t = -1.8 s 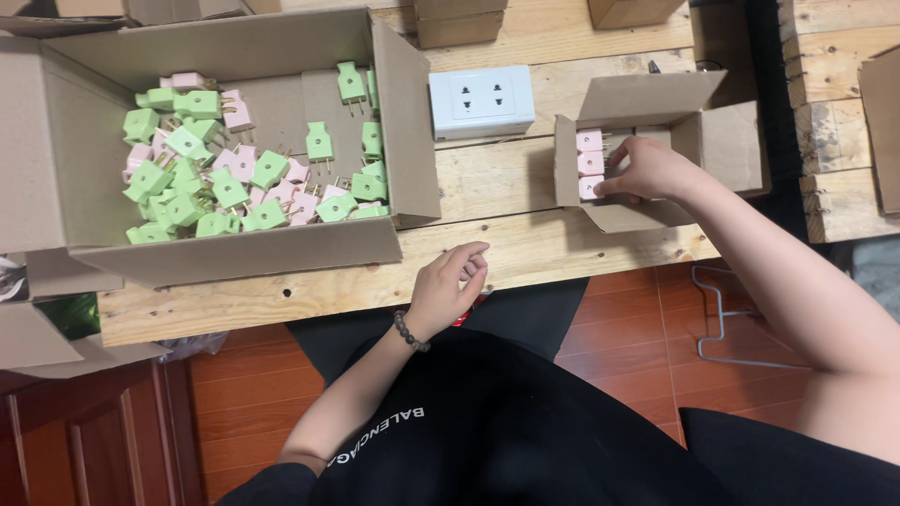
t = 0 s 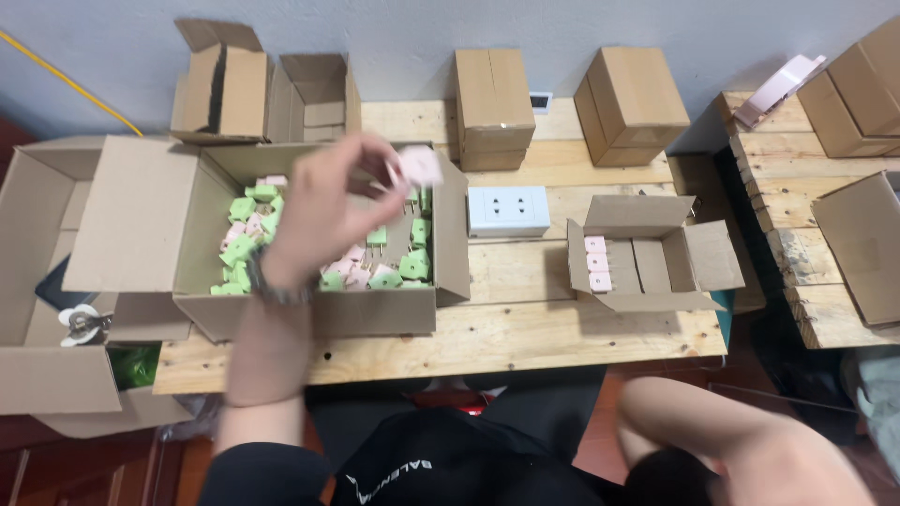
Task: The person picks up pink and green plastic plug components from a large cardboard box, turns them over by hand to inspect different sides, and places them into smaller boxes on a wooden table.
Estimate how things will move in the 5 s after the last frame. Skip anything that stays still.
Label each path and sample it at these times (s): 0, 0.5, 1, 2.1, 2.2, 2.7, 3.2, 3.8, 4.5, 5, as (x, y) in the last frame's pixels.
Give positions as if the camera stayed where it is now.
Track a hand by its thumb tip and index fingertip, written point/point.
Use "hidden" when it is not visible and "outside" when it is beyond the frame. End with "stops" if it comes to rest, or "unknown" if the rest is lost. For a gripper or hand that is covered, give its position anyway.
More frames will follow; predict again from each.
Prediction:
pink plastic plug: (416, 167) (519, 245) (505, 218) (496, 232) (499, 236) (480, 213) (481, 223) (480, 226) (489, 226) (487, 216)
left hand: (402, 191)/(395, 172) (490, 260)/(496, 217) (490, 221)/(492, 187) (497, 244)/(489, 200) (499, 245)/(490, 203) (476, 217)/(473, 182) (480, 244)/(470, 189) (478, 237)/(478, 195) (471, 237)/(465, 196) (476, 225)/(473, 186)

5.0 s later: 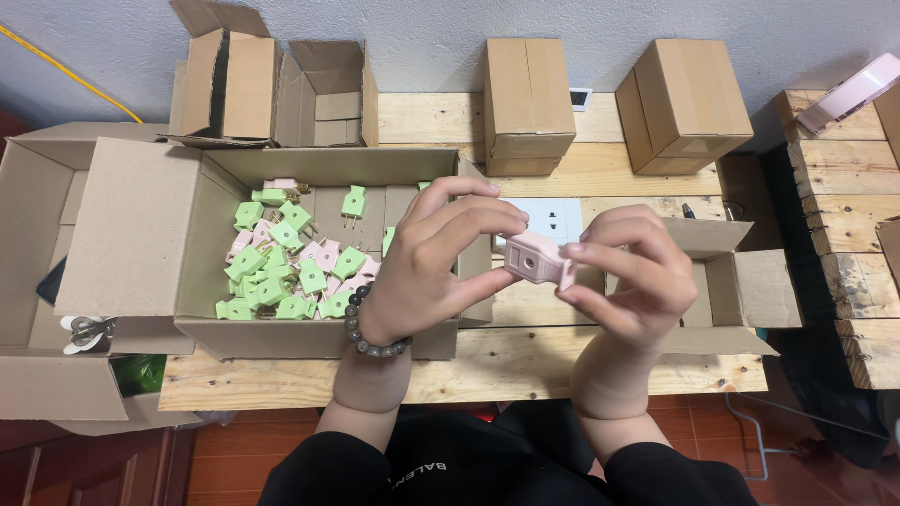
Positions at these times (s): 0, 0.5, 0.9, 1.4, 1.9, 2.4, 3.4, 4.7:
pink plastic plug: (537, 260) (544, 263) (554, 274) (542, 259) (529, 261) (526, 223) hidden hidden
left hand: (524, 270)/(526, 229) (531, 295)/(529, 236) (568, 294)/(571, 250) (543, 278)/(546, 232) (543, 289)/(530, 235) (527, 238)/(522, 219) (527, 201)/(526, 205) (561, 201)/(562, 204)
right hand: (556, 289)/(571, 251) (552, 277)/(575, 241) (527, 269)/(535, 236) (558, 286)/(584, 220) (548, 281)/(558, 234) (536, 217)/(532, 216) (565, 215)/(573, 192) (571, 217)/(570, 191)

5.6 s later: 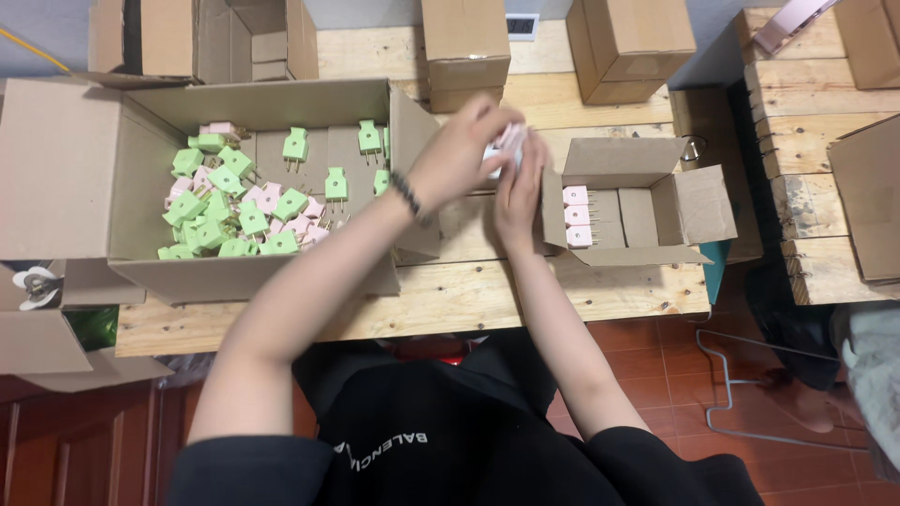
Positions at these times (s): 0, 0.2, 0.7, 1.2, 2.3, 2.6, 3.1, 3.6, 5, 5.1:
pink plastic plug: (509, 142) (489, 193) (581, 222) (584, 238) (576, 233) (577, 235) (576, 237) (569, 238) stops
left hand: (512, 156)/(518, 122) (490, 208)/(504, 171) (474, 314)/(475, 276) (478, 311)/(486, 299) (475, 310)/(480, 307) (476, 310)/(479, 308) (476, 312)/(479, 310) (375, 244)/(384, 229) (313, 212)/(320, 203) (313, 210)/(320, 203)
right hand: (513, 162)/(517, 135) (508, 214)/(504, 174) (585, 234)/(600, 209) (596, 239)/(600, 229) (585, 229)/(581, 224) (598, 230)/(580, 226) (594, 227)/(578, 223) (447, 317)/(439, 314) (440, 305)/(435, 303) (440, 306)/(435, 304)

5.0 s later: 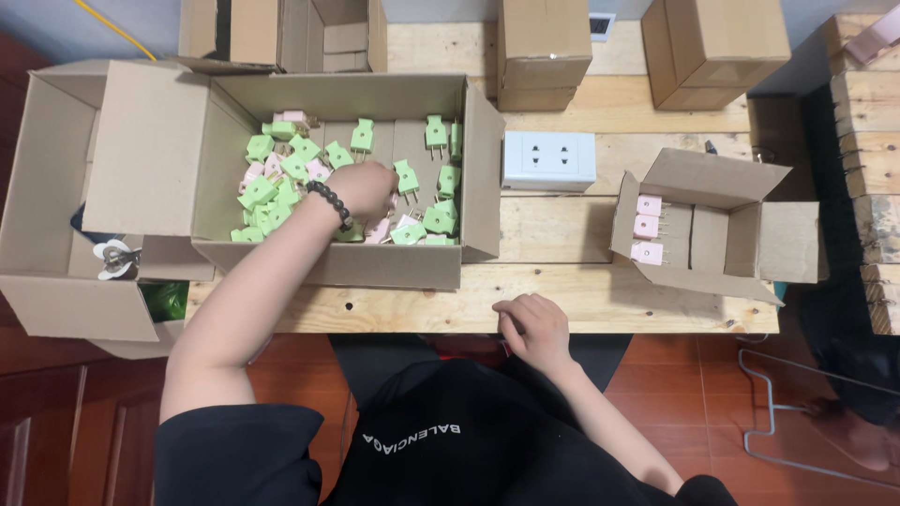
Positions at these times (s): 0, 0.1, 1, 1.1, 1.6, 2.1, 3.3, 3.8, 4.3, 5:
pink plastic plug: hidden (390, 205) (548, 210) (549, 198) (551, 178) (552, 161) (553, 166) (566, 166) (564, 174) (562, 160)
left hand: (379, 210)/(385, 202) (379, 208)/(385, 201) (523, 234)/(544, 178) (526, 229)/(543, 171) (524, 166)/(546, 125) (522, 171)/(533, 160) (522, 158)/(542, 124) (531, 171)/(542, 159) (536, 178)/(542, 140) (531, 162)/(541, 120)
right hand: (503, 312)/(497, 310) (502, 314)/(497, 311) (555, 245)/(584, 187) (557, 239)/(579, 182) (553, 218)/(583, 178) (556, 184)/(572, 141) (549, 203)/(570, 150) (560, 192)/(582, 146) (569, 217)/(586, 158) (562, 203)/(593, 141)

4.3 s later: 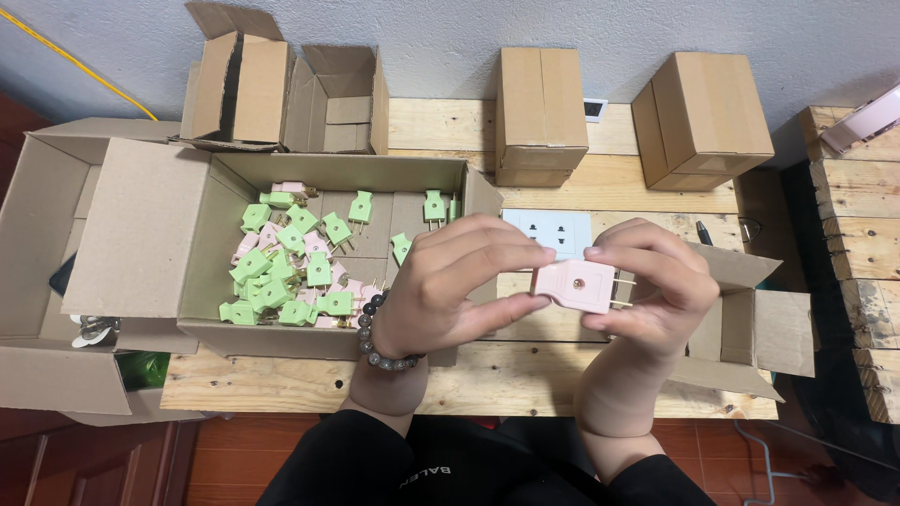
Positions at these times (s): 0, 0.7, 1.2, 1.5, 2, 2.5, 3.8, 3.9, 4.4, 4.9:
pink plastic plug: (575, 284) (573, 269) (562, 278) (576, 283) (581, 278) (540, 274) (549, 279) (551, 277) (566, 269) (568, 274)
left hand: (549, 294)/(556, 262) (543, 275)/(555, 239) (578, 307)/(588, 292) (543, 301)/(551, 270) (569, 307)/(576, 244) (554, 306)/(546, 241) (552, 304)/(531, 249) (552, 305)/(535, 245) (558, 282)/(561, 238) (561, 284)/(569, 243)
right hand: (579, 321)/(595, 258) (571, 306)/(601, 245) (534, 281)/(546, 236) (580, 300)/(600, 249) (576, 311)/(605, 248) (551, 298)/(569, 230) (552, 319)/(570, 277) (553, 314)/(573, 271) (567, 292)/(596, 254) (565, 299)/(594, 266)

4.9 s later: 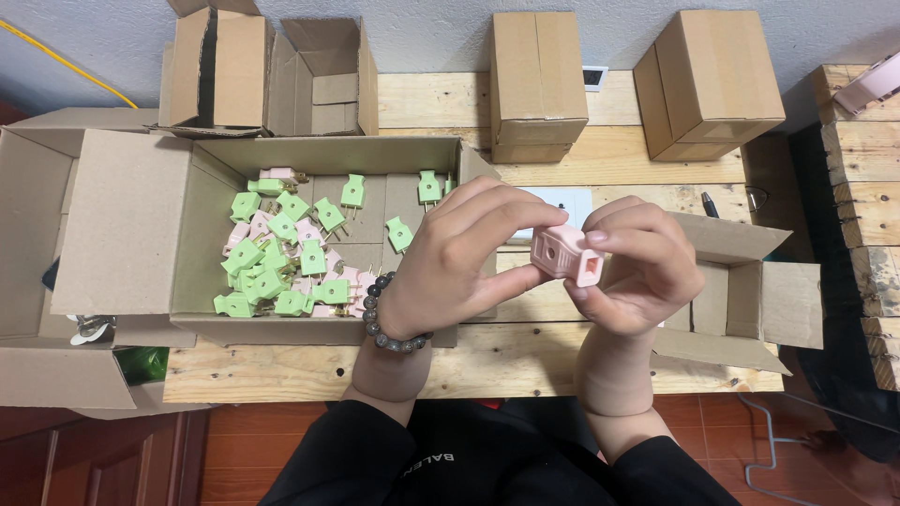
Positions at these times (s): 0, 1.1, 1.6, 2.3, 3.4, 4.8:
pink plastic plug: (565, 254) (571, 254) (569, 250) (538, 260) (572, 249) (511, 200)
left hand: (558, 266)/(565, 221) (554, 284)/(540, 219) (545, 260)/(546, 215) (554, 285)/(538, 232) (548, 262)/(566, 218) (522, 226)/(516, 175)
right hand: (563, 281)/(593, 244) (589, 273)/(595, 233) (588, 272)/(607, 231) (548, 262)/(539, 212) (551, 272)/(600, 238) (526, 259)/(557, 216)

